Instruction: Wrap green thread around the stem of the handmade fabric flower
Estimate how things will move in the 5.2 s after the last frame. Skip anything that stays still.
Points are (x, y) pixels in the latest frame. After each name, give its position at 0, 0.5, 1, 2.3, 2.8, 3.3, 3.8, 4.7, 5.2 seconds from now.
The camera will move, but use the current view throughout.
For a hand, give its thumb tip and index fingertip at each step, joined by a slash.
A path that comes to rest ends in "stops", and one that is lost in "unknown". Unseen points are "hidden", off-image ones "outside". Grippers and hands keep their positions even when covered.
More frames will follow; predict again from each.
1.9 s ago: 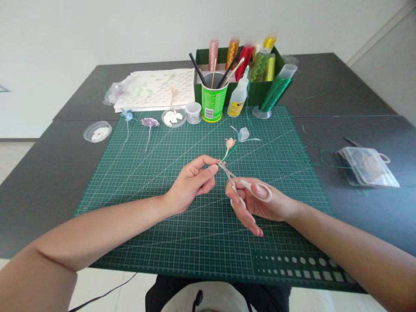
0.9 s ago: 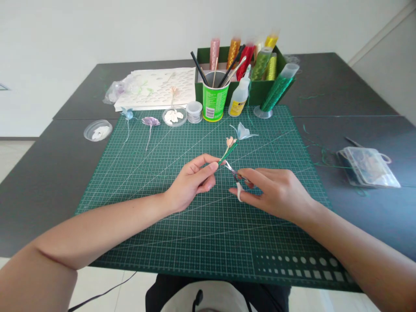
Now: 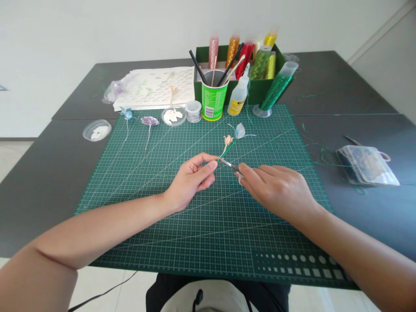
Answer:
right hand: (245, 173)/(241, 170) (247, 174)/(247, 168) (258, 172)/(249, 168) (251, 173)/(250, 169) (259, 171)/(251, 168) (255, 176)/(248, 174) (260, 174)/(250, 171) (256, 174)/(246, 171) (254, 176)/(246, 173)

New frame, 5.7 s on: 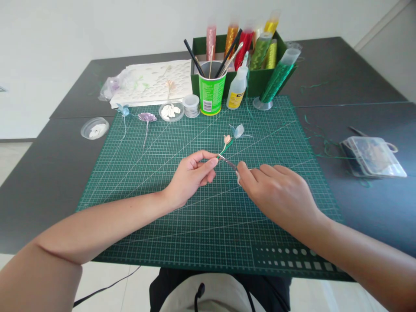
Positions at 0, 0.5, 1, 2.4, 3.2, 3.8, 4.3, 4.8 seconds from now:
small silver scissors: (234, 167) (235, 169) (233, 169) (234, 171) (233, 169) (233, 170) (233, 168) (261, 154)
right hand: (250, 174)/(243, 168) (249, 175)/(244, 171) (247, 176)/(242, 173) (241, 176)/(249, 185) (246, 174)/(246, 180) (242, 176)/(247, 184) (247, 173)/(248, 182) (259, 166)/(285, 172)

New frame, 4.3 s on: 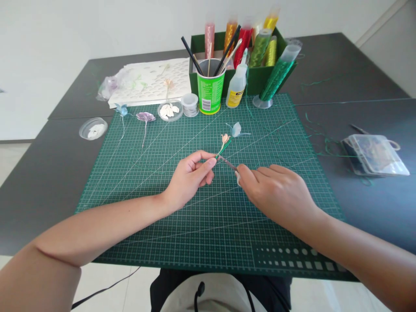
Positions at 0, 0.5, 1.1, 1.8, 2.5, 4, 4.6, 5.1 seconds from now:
fabric flower sprig with green stem, peach and blue blooms: (224, 146) (221, 142) (236, 158) (237, 158) (233, 158) (243, 169) (245, 174) (245, 170)
small silver scissors: (233, 168) (261, 153) (253, 148) stops
left hand: (218, 159)/(218, 162) (213, 158)/(214, 157) (222, 172)/(225, 166) (223, 174)/(225, 167) (223, 171)/(224, 167) (230, 181)/(231, 178) (232, 185)/(231, 185) (232, 182)/(231, 181)
right hand: (247, 173)/(247, 182) (259, 165)/(285, 171) (262, 158)/(261, 162) (247, 154)/(241, 161) (233, 174)/(234, 151) (242, 184)/(231, 184) (242, 183)/(244, 180) (252, 180)/(252, 183)

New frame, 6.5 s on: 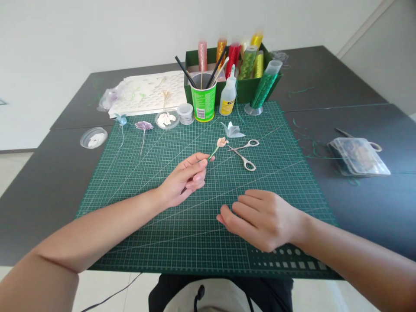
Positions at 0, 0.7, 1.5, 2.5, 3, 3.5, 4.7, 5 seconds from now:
fabric flower sprig with green stem, peach and blue blooms: (218, 147) (210, 144) (221, 153) (245, 219) (242, 187) (214, 147) (244, 204) (248, 211)
left hand: (210, 162)/(211, 163) (204, 155)/(209, 157) (215, 163)/(217, 167) (229, 221)/(228, 223) (219, 192)/(223, 190) (203, 160)/(202, 158) (224, 203)/(226, 202) (225, 208)/(225, 207)
right hand: (221, 216)/(226, 215) (226, 195)/(239, 205) (224, 199)/(218, 191) (237, 170)/(224, 170) (234, 170)/(225, 170) (232, 186)/(226, 189) (243, 167)/(227, 167) (237, 170)/(222, 168)

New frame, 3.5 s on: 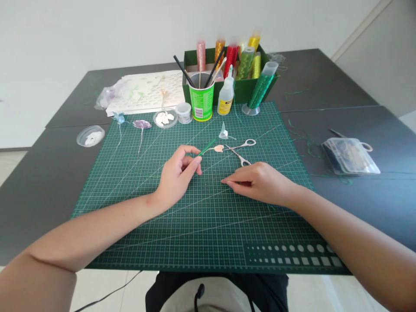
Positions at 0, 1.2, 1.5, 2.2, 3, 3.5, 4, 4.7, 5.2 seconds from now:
fabric flower sprig with green stem, peach and blue blooms: (211, 146) (240, 201) (244, 208) (227, 166) (214, 149) (218, 151) (231, 175) (240, 200) (243, 208)
left hand: (201, 158)/(199, 156) (220, 201)/(222, 200) (222, 205)/(221, 204) (212, 175)/(214, 169) (205, 158)/(204, 157) (208, 162)/(207, 161) (217, 181)/(218, 181) (222, 202)/(228, 199) (222, 205)/(227, 205)
right hand: (229, 184)/(223, 187) (239, 164)/(223, 165) (233, 167)/(219, 166) (231, 170)/(224, 171) (261, 137)/(261, 128) (220, 192)/(207, 174) (238, 205)/(219, 199) (239, 175)/(218, 170) (234, 169)/(221, 168)

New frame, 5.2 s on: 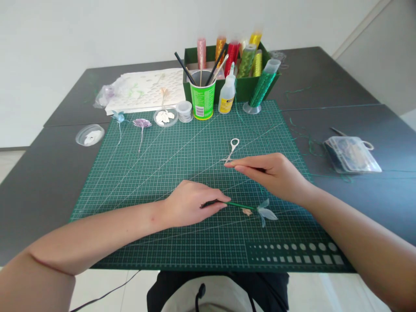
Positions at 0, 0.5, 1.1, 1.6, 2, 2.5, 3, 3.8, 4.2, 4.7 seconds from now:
fabric flower sprig with green stem, peach and blue blooms: (246, 207) (245, 201) (247, 204) (246, 201) (242, 192) (218, 153) (219, 154) (236, 186) (244, 195) (243, 197)
left hand: (225, 204)/(229, 204) (225, 201)/(229, 199) (225, 204)/(225, 200) (224, 202)/(223, 197) (223, 196)/(223, 192) (209, 167)/(209, 163) (209, 168)/(208, 165) (219, 191)/(223, 190) (222, 195)/(226, 195) (223, 198)/(224, 196)
right hand: (236, 168)/(224, 167) (235, 167)/(224, 167) (233, 168)/(223, 171) (234, 168)/(223, 170) (232, 168)/(224, 170) (231, 176)/(226, 179) (237, 211)/(225, 210) (246, 175)/(225, 161) (251, 165)/(226, 164) (257, 162)/(224, 165)

